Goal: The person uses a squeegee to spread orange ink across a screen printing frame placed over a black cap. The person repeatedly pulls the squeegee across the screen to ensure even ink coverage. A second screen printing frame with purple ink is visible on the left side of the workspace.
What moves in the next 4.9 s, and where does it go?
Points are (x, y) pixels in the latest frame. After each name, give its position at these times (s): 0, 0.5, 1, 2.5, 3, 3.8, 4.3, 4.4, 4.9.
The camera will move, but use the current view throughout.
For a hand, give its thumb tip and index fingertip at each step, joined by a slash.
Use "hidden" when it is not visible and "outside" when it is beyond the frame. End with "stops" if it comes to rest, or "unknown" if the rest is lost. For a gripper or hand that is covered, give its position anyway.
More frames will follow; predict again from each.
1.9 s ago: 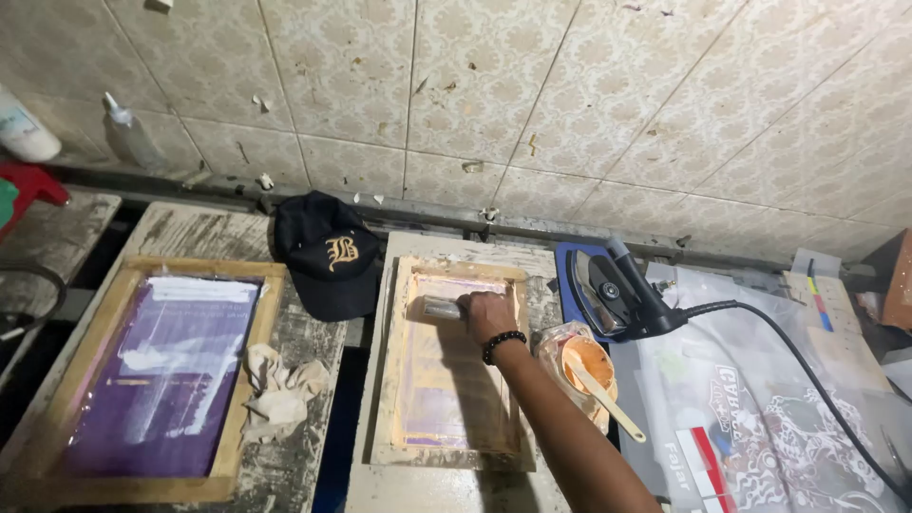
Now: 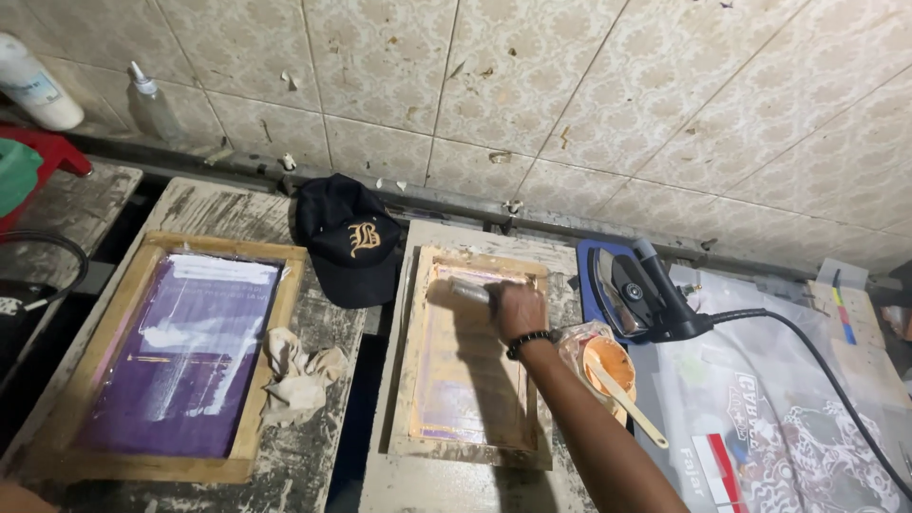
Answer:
metal-handled squeegee: (479, 295) (476, 358) (467, 356) (471, 287) (472, 320) (459, 322) (470, 313) (464, 337) (468, 297)
right hand: (503, 303)/(498, 305) (497, 348)/(490, 361) (480, 360)/(473, 346) (484, 273)/(482, 294) (491, 319)/(478, 319) (475, 321)/(473, 322) (484, 325)/(476, 316) (488, 360)/(473, 325) (485, 290)/(488, 304)

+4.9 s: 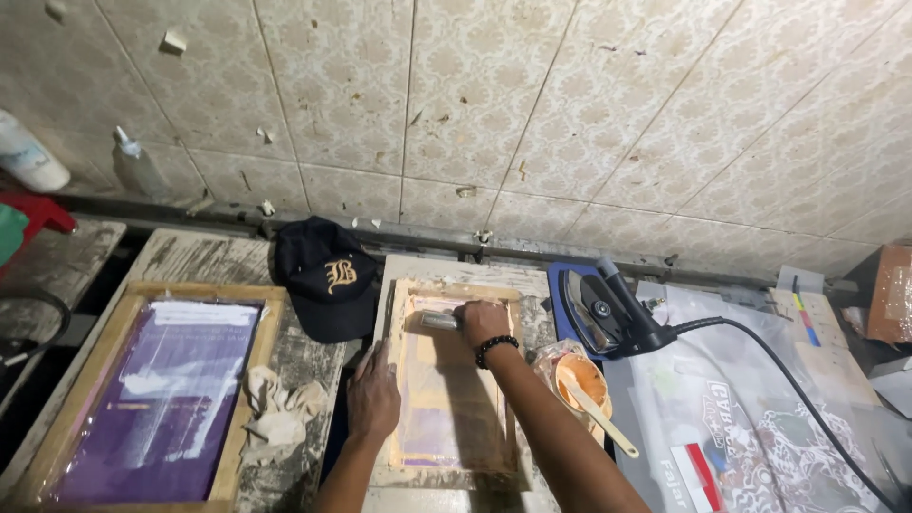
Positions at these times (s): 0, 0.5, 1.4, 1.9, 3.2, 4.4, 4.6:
metal-handled squeegee: (447, 321) (454, 353) (442, 354) (463, 349) (451, 346) (453, 374) (446, 345)
right hand: (463, 313)/(467, 326) (468, 345)/(464, 355) (454, 346)/(452, 353) (479, 348)/(469, 343) (469, 340)/(459, 345) (475, 371)/(465, 370) (458, 347)/(454, 338)

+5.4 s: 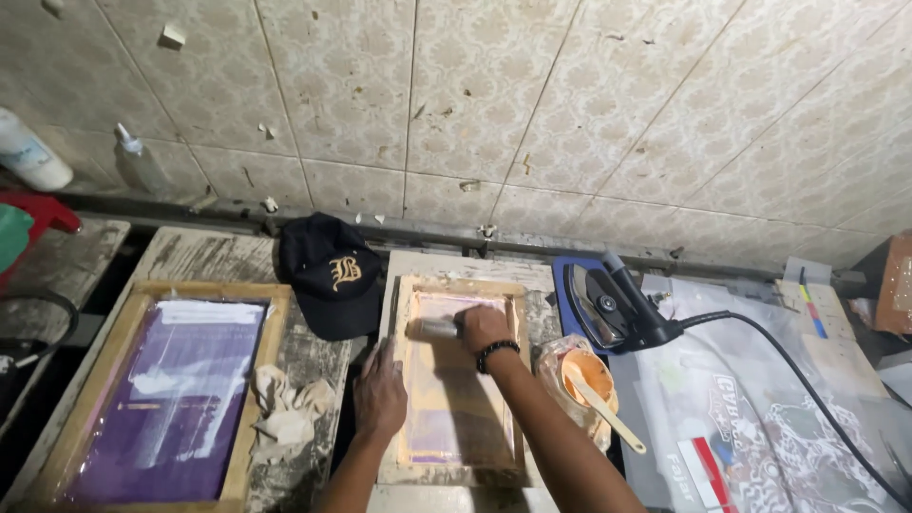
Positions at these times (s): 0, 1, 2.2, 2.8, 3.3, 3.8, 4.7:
metal-handled squeegee: (446, 328) (455, 312) (501, 403) (505, 409) (508, 403) (519, 398) (507, 370)
left hand: (399, 365)/(394, 337) (399, 365)/(394, 338) (412, 370)/(386, 336) (410, 373)/(389, 339) (410, 367)/(395, 331) (413, 364)/(404, 326) (404, 372)/(367, 345)
right hand: (462, 324)/(461, 334) (474, 304)/(476, 322) (506, 398)/(532, 388) (506, 406)/(519, 398) (509, 400)/(518, 389) (515, 393)/(549, 377) (508, 366)/(513, 355)

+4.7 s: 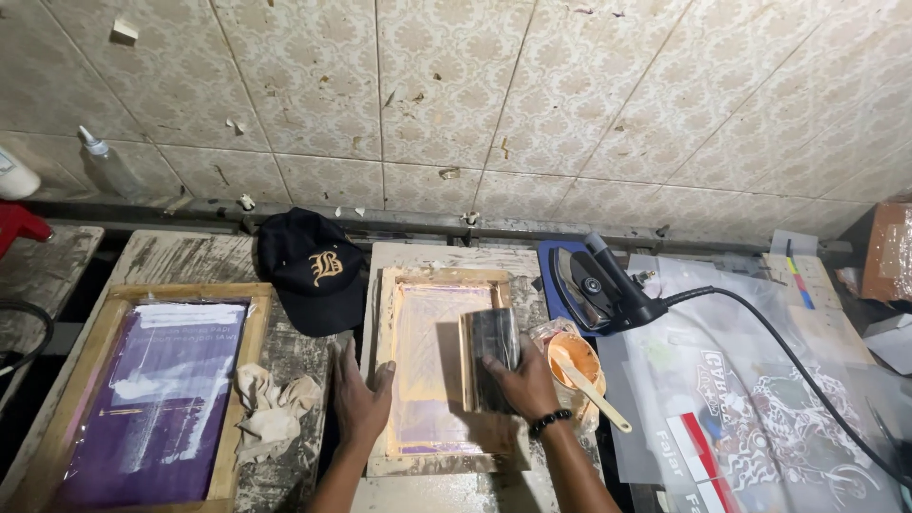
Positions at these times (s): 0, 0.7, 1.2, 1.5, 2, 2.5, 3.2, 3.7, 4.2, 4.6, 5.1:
metal-handled squeegee: (489, 359) (438, 347) (433, 351) (443, 349) (442, 306) (448, 369) (444, 345) (433, 333) (442, 335) (446, 324) (449, 357)
left hand: (387, 365)/(350, 339) (379, 377)/(370, 348) stops
right hand: (490, 356)/(495, 345) (448, 346)/(444, 344) (443, 347)/(438, 343) (463, 349)/(447, 337) (462, 308)/(450, 303) (458, 370)/(452, 357) (467, 338)/(451, 340) (444, 327)/(441, 326) (455, 327)/(446, 328) (466, 317)/(454, 316) (454, 357)/(455, 348)

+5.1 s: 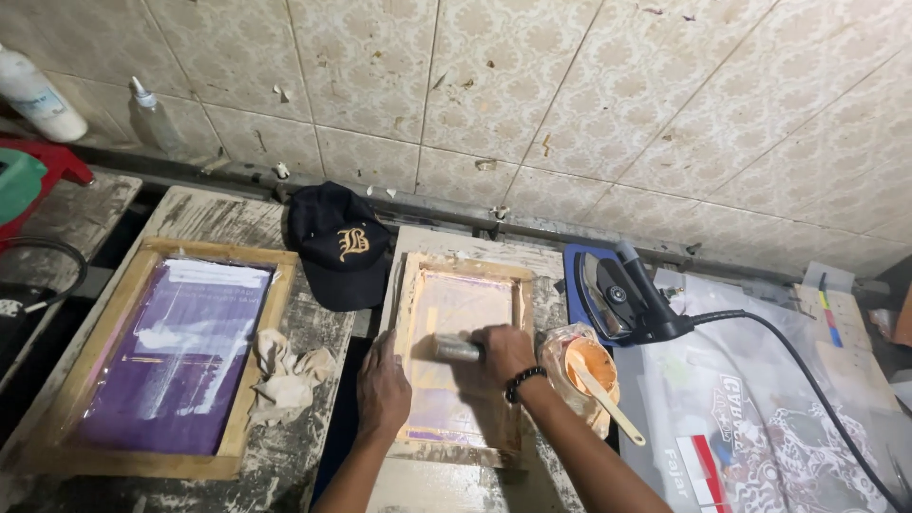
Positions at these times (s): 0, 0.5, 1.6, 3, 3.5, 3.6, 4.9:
metal-handled squeegee: (465, 348) (462, 314) (461, 376) (471, 356) (469, 331) (471, 293) (445, 303)
right hand: (470, 348)/(472, 339) (478, 315)/(468, 306) (476, 374)/(474, 379) (490, 357)/(477, 349) (488, 323)/(476, 320) (493, 294)/(492, 295) (459, 296)/(455, 299)

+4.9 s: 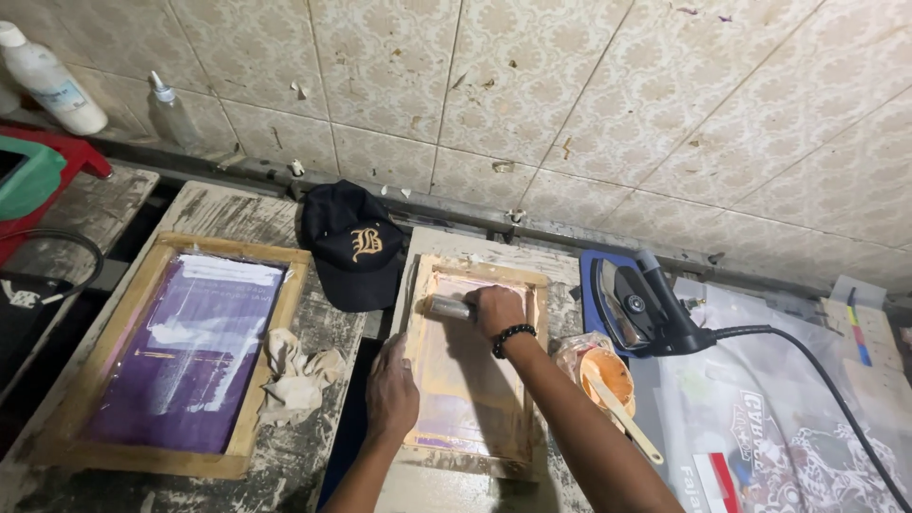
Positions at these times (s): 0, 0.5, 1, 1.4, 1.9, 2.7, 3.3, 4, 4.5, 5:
metal-handled squeegee: (457, 309) (469, 404) (474, 350) (478, 307) (480, 398) (476, 308) (477, 373) (471, 293) (459, 400) (474, 362)
right hand: (472, 302)/(468, 305) (480, 398)/(485, 401) (492, 346)/(480, 340) (491, 304)/(488, 298) (497, 395)/(491, 392) (491, 303)/(490, 304) (495, 383)/(484, 367) (493, 296)/(487, 300) (474, 396)/(462, 380) (487, 360)/(477, 353)

